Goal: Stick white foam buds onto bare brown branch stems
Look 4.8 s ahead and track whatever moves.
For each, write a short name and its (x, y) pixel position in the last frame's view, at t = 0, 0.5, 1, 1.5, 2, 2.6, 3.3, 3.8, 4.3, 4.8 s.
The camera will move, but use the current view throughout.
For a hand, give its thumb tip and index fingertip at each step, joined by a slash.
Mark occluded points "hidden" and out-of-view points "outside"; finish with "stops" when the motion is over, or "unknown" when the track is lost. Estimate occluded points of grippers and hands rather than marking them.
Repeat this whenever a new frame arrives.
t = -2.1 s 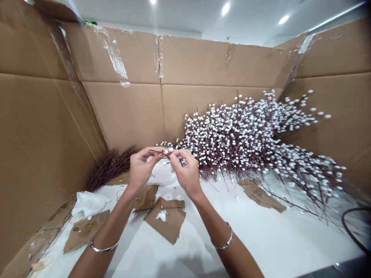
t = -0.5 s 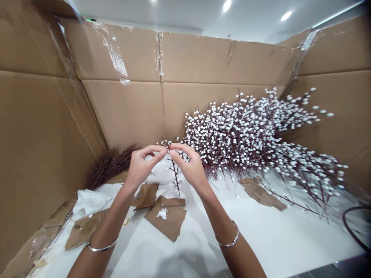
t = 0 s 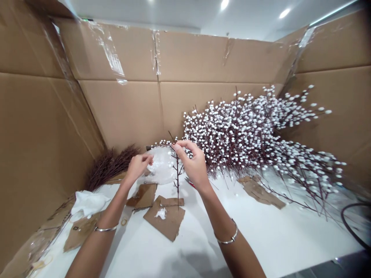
brown branch with white buds: (177, 167) (180, 165) (179, 166) (178, 168) (180, 170) (175, 178) (173, 181) (173, 182) (177, 189) (182, 195)
white foam bud: hidden hidden hidden hidden (148, 173) (162, 149) (162, 151) (164, 151) (160, 153) (158, 158)
left hand: (155, 155)/(153, 163) (152, 146)/(156, 156) (148, 142)/(143, 165) (149, 170)/(148, 168) (152, 172)/(150, 172) (163, 151)/(161, 147) (162, 153)/(161, 149) (163, 153)/(163, 150) (156, 147)/(153, 144) (161, 150)/(155, 149)
right hand: (177, 146)/(174, 148) (180, 144)/(176, 147) (179, 145)/(175, 147) (177, 146)/(174, 148) (178, 146)/(175, 148) (171, 151)/(169, 155) (170, 152)/(168, 156) (169, 153)/(167, 156) (166, 153)/(165, 160) (162, 157)/(161, 162)

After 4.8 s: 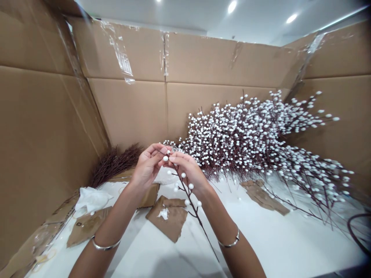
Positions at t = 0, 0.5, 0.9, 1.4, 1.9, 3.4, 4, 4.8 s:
brown branch with white buds: (189, 196) (191, 196) (192, 197) (192, 197) (195, 197) (189, 198) (184, 197) (170, 175)
white foam bud: (166, 158) (166, 159) (166, 160) (166, 160) (165, 163) (163, 163) (162, 163) (162, 145)
left hand: (169, 151)/(163, 149) (170, 152)/(161, 150) (168, 150)/(161, 149) (169, 153)/(162, 150) (166, 156)/(161, 154) (164, 156)/(158, 157) (163, 156)/(158, 157) (153, 143)/(152, 142)
right hand: (169, 158)/(169, 162) (169, 159)/(167, 163) (169, 159)/(168, 163) (170, 160)/(170, 163) (168, 163)/(171, 167) (165, 163)/(164, 164) (164, 162)/(161, 163) (178, 147)/(169, 151)

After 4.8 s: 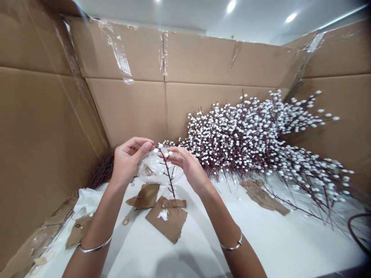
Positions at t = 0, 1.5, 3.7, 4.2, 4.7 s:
left hand: (152, 144)/(151, 143) (117, 133)/(111, 133) (99, 164)/(101, 165) (97, 174)/(98, 170) (96, 155)/(95, 152)
right hand: (177, 147)/(168, 152) (224, 148)/(226, 149) unknown

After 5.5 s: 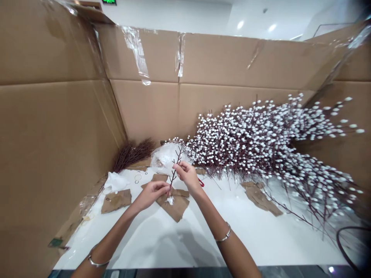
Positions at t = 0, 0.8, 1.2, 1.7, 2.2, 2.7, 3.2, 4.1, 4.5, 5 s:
bare brown branch stem: (176, 168) (159, 162) (157, 162) (157, 164) (161, 163) stops
left hand: (170, 187)/(172, 189) (159, 179)/(161, 179) (158, 179)/(159, 179) (158, 179)/(159, 180) (162, 182)/(161, 183) stops
right hand: (173, 165)/(178, 172) (184, 192)/(185, 193) (184, 193)/(185, 193) (185, 187)/(184, 189) (183, 191)/(179, 192) stops

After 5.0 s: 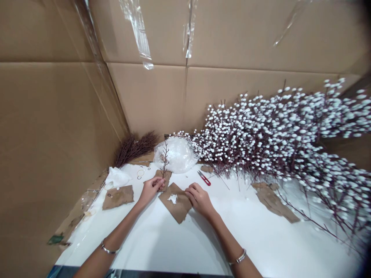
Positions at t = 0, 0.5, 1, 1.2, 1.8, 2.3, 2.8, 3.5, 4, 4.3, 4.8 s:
bare brown branch stem: (165, 161) (165, 158) (160, 119) (157, 112) (154, 110) (156, 111) stops
narrow cardboard strip: (181, 193) (185, 183) (187, 135) (185, 130) (180, 131) (186, 129) (184, 130) (178, 130) stops
left hand: (165, 180)/(165, 181) (166, 179)/(166, 180) (165, 144)/(167, 145) (163, 140)/(164, 140) (159, 141)/(161, 141) (161, 141)/(162, 141) stops
right hand: (188, 192)/(185, 193) (192, 183)/(190, 187) (193, 138)/(191, 143) (186, 137)/(186, 135) (184, 141)/(182, 135) (188, 134)/(185, 137) (185, 138)/(183, 137) (188, 141)/(184, 132) stops

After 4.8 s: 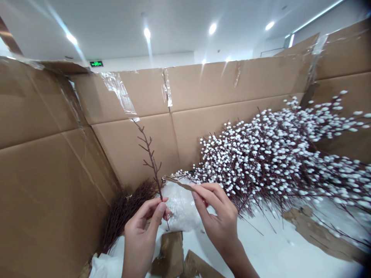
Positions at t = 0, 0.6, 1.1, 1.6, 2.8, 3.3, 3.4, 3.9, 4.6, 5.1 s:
bare brown branch stem: (153, 166) (152, 166) (153, 166) (158, 166) (162, 166) (162, 166) (162, 166) (163, 167) (172, 168) (172, 168)
narrow cardboard strip: (183, 185) (183, 183) (181, 184) (186, 182) (184, 182) (184, 182) (184, 182) (189, 179) (196, 174) (196, 174)
left hand: (166, 205)/(166, 201) (165, 204)/(165, 200) (164, 205)/(165, 201) (167, 205)/(167, 201) (169, 205)/(169, 202) (169, 206)/(169, 202) (169, 205)/(170, 202) (169, 206)/(170, 203) (174, 209)/(175, 206) (174, 210)/(175, 206)
right hand: (197, 196)/(190, 186) (199, 195)/(192, 185) (198, 196)/(191, 186) (202, 194)/(196, 185) (201, 195)/(195, 185) (201, 194)/(195, 184) (201, 194)/(196, 184) (206, 191)/(200, 182) (210, 187)/(204, 177) (210, 186)/(204, 177)

